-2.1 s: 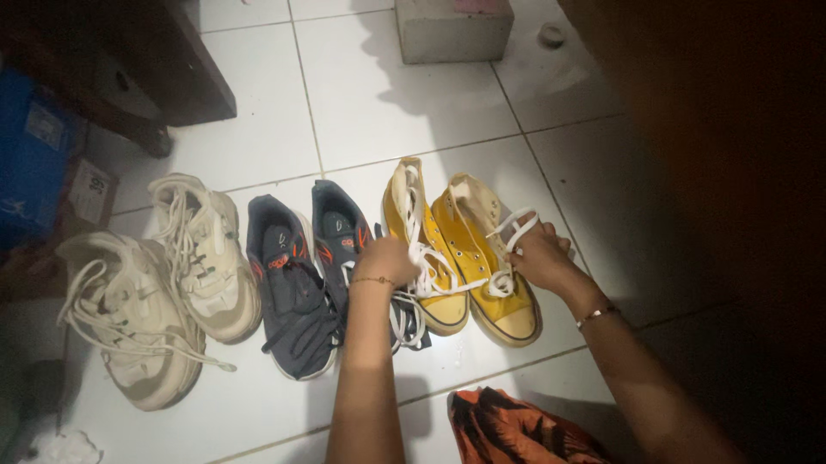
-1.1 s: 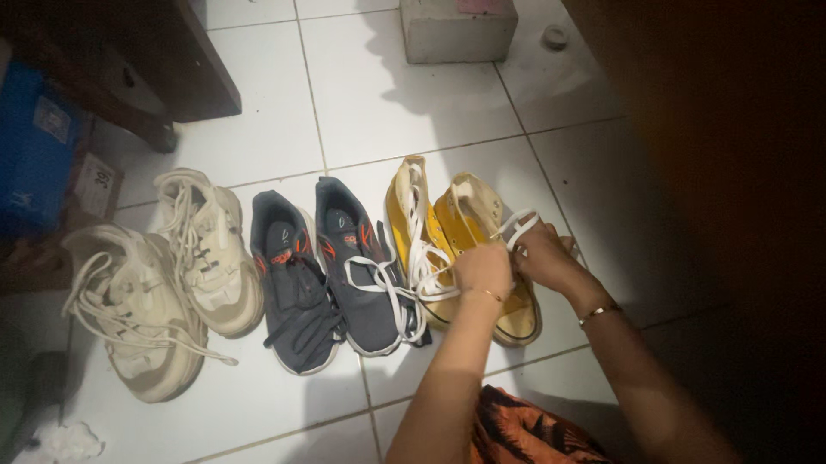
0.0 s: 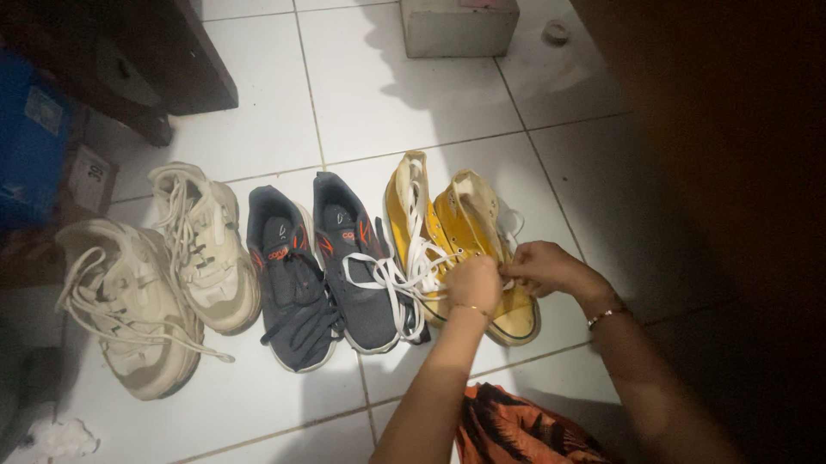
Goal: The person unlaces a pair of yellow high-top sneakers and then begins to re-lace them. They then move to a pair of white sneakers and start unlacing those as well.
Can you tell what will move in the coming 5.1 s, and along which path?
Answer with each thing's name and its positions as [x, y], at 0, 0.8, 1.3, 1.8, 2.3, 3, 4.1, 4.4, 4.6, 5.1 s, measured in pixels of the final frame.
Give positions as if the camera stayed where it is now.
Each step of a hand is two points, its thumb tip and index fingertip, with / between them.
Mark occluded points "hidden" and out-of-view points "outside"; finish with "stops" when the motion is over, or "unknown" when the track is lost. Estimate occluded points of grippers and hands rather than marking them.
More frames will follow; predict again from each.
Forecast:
flat white shoelace: [439, 280] [431, 285] [432, 263] [431, 265] [471, 244] [434, 263] [473, 266] [496, 261] [478, 268] [478, 272]
left hand: [492, 267]/[489, 271] [321, 199]/[315, 211] [485, 270]/[494, 254] [474, 274]/[476, 259] [455, 208]/[452, 197] [495, 290]/[491, 268] [464, 266]/[469, 263] stops
right hand: [503, 269]/[518, 275] [501, 278]/[515, 286] [502, 285]/[502, 283] [509, 270]/[500, 265] [513, 213]/[510, 221] [505, 285]/[501, 286] [491, 288]/[480, 278] [523, 244]/[530, 223] [484, 281]/[477, 272] [492, 295]/[477, 270]

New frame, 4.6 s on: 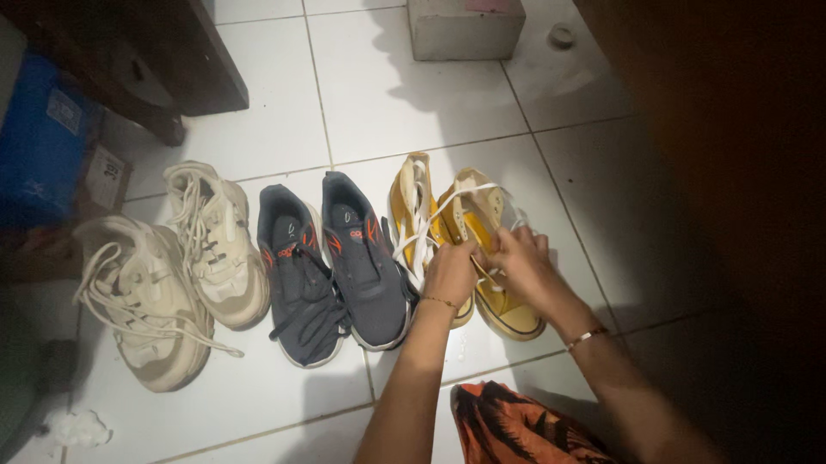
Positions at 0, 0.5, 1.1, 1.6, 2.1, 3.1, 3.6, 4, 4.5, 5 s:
flat white shoelace: [487, 264] [487, 268] [488, 270] [489, 273] [499, 254] [507, 256] [506, 268] [508, 281] [517, 300] [500, 325]
left hand: [470, 259]/[479, 256] [468, 258]/[478, 257] [468, 260]/[476, 258] [469, 262]/[478, 261] [470, 260]/[479, 250] [520, 262]/[514, 260] [499, 281]/[491, 281] [499, 292]/[496, 294] [514, 261]/[503, 263] [522, 324]/[523, 327]
right hand: [493, 277]/[486, 268] [501, 290]/[485, 267] [493, 277]/[496, 272] [497, 282]/[489, 271] [514, 227]/[514, 222] [498, 316]/[530, 287] [508, 291]/[526, 286] [510, 285]/[519, 296] [547, 314]/[544, 318] [522, 279]/[517, 295]

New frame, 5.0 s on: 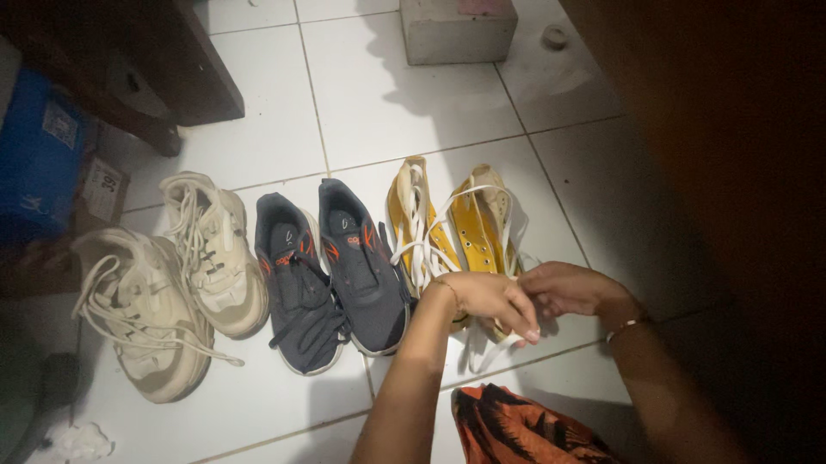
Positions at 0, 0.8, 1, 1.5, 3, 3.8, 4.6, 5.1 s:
flat white shoelace: [499, 329] [496, 331] [497, 334] [496, 335] [479, 270] [495, 290] [484, 262] [403, 276]
left hand: [521, 327]/[522, 330] [516, 318]/[518, 327] [514, 286]/[509, 305] [508, 336]/[509, 343] [509, 250]/[503, 249] [488, 272]/[492, 273] [499, 290]/[497, 281] [324, 259]/[309, 257]
right hand: [521, 281]/[516, 297] [514, 281]/[511, 301] [514, 316]/[517, 334] [517, 277]/[503, 299] [514, 268]/[510, 264] [530, 251]/[527, 270] [500, 314]/[526, 254] [507, 318]/[525, 258]

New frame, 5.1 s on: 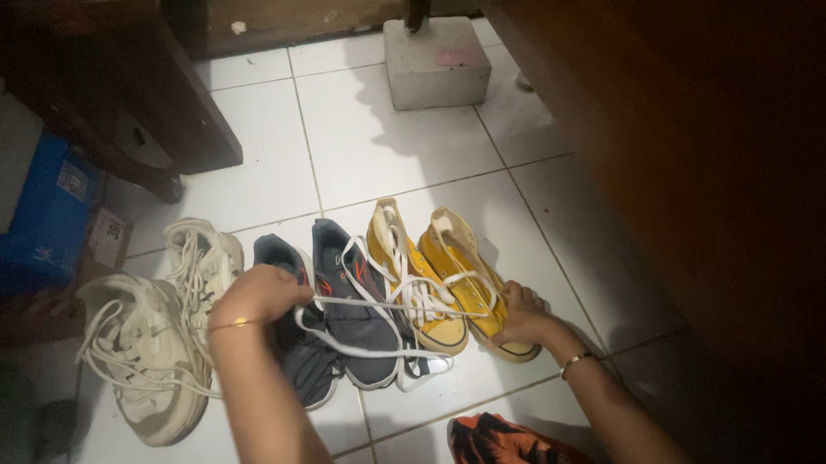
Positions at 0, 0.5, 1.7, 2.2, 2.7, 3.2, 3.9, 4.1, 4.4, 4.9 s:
flat white shoelace: [387, 309] [408, 293] [207, 299] [444, 292] [455, 279] [442, 250] [404, 278] [461, 276] [448, 258] [437, 276]
left hand: [311, 297]/[297, 295] [471, 303]/[467, 305] [14, 175]/[14, 147] [479, 237]/[485, 247] [450, 315]/[424, 257] [443, 218]/[460, 230] [420, 240]/[412, 246] [485, 296]/[479, 282] [460, 227]/[466, 228] [438, 244]/[446, 252]
right hand: [492, 346]/[507, 287] [487, 350]/[506, 290] [485, 350]/[501, 293] [423, 329]/[421, 282] [478, 240]/[473, 262] [469, 250]/[456, 261] [473, 253]/[468, 271] [495, 217]/[487, 238] [456, 286]/[440, 264] [470, 255]/[454, 267]

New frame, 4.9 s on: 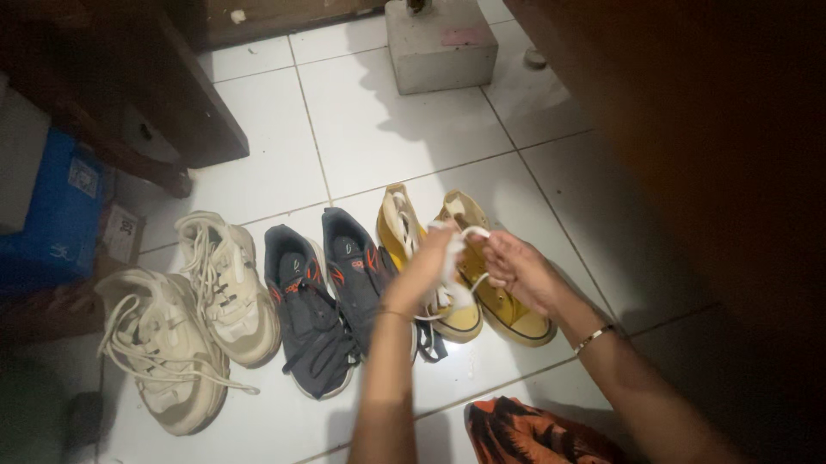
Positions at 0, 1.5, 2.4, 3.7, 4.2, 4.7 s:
flat white shoelace: [456, 258] [487, 224] [494, 255] [492, 268] stops
cream shoelace: [160, 363] [160, 363] [160, 363] [160, 363] [160, 363] [199, 368]
left hand: [456, 225]/[463, 233] [495, 238]/[479, 218] [453, 231]/[455, 219] [281, 383]/[283, 380] [147, 310]/[149, 291] [168, 340]/[172, 333]
right hand: [489, 236]/[472, 248] [491, 258]/[488, 241] [518, 259]/[519, 256] [491, 300]/[492, 295] [381, 352]/[383, 346] [326, 411]/[325, 413]

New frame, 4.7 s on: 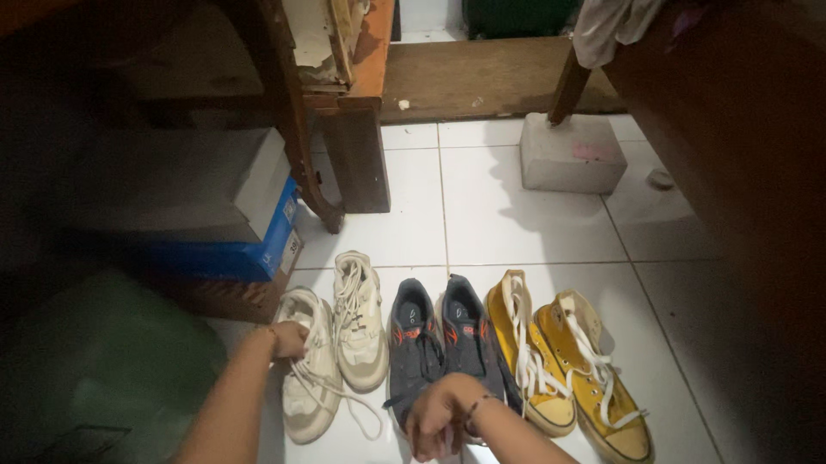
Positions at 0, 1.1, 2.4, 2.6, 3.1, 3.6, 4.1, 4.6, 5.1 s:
chunky off-white sneaker: [307, 366] [307, 370] [307, 370] [307, 370] [307, 370] [307, 370] [322, 386] [329, 437] [328, 399]
chunky off-white sneaker: [359, 322] [359, 322] [359, 322] [359, 322] [359, 322] [359, 322] [362, 327] [325, 362] [312, 337]
cream shoelace: [323, 384] [324, 363] [373, 338] [384, 336] [387, 359] [387, 392] [423, 407] [435, 409] [433, 437]
left hand: [298, 352]/[300, 347] [306, 365]/[310, 367] [245, 324]/[240, 319] [251, 338]/[248, 329] [382, 323]/[382, 324] [315, 315]/[344, 289] [330, 321]/[342, 315] [303, 390]/[308, 374] [299, 361]/[306, 341]
right hand: [422, 459]/[417, 462] [356, 364]/[350, 371] [467, 320]/[468, 318] [479, 308]/[484, 307] [371, 339]/[368, 329] [387, 375]/[378, 386] [404, 438]/[407, 447] [411, 439]/[418, 442] [425, 429]/[423, 445]

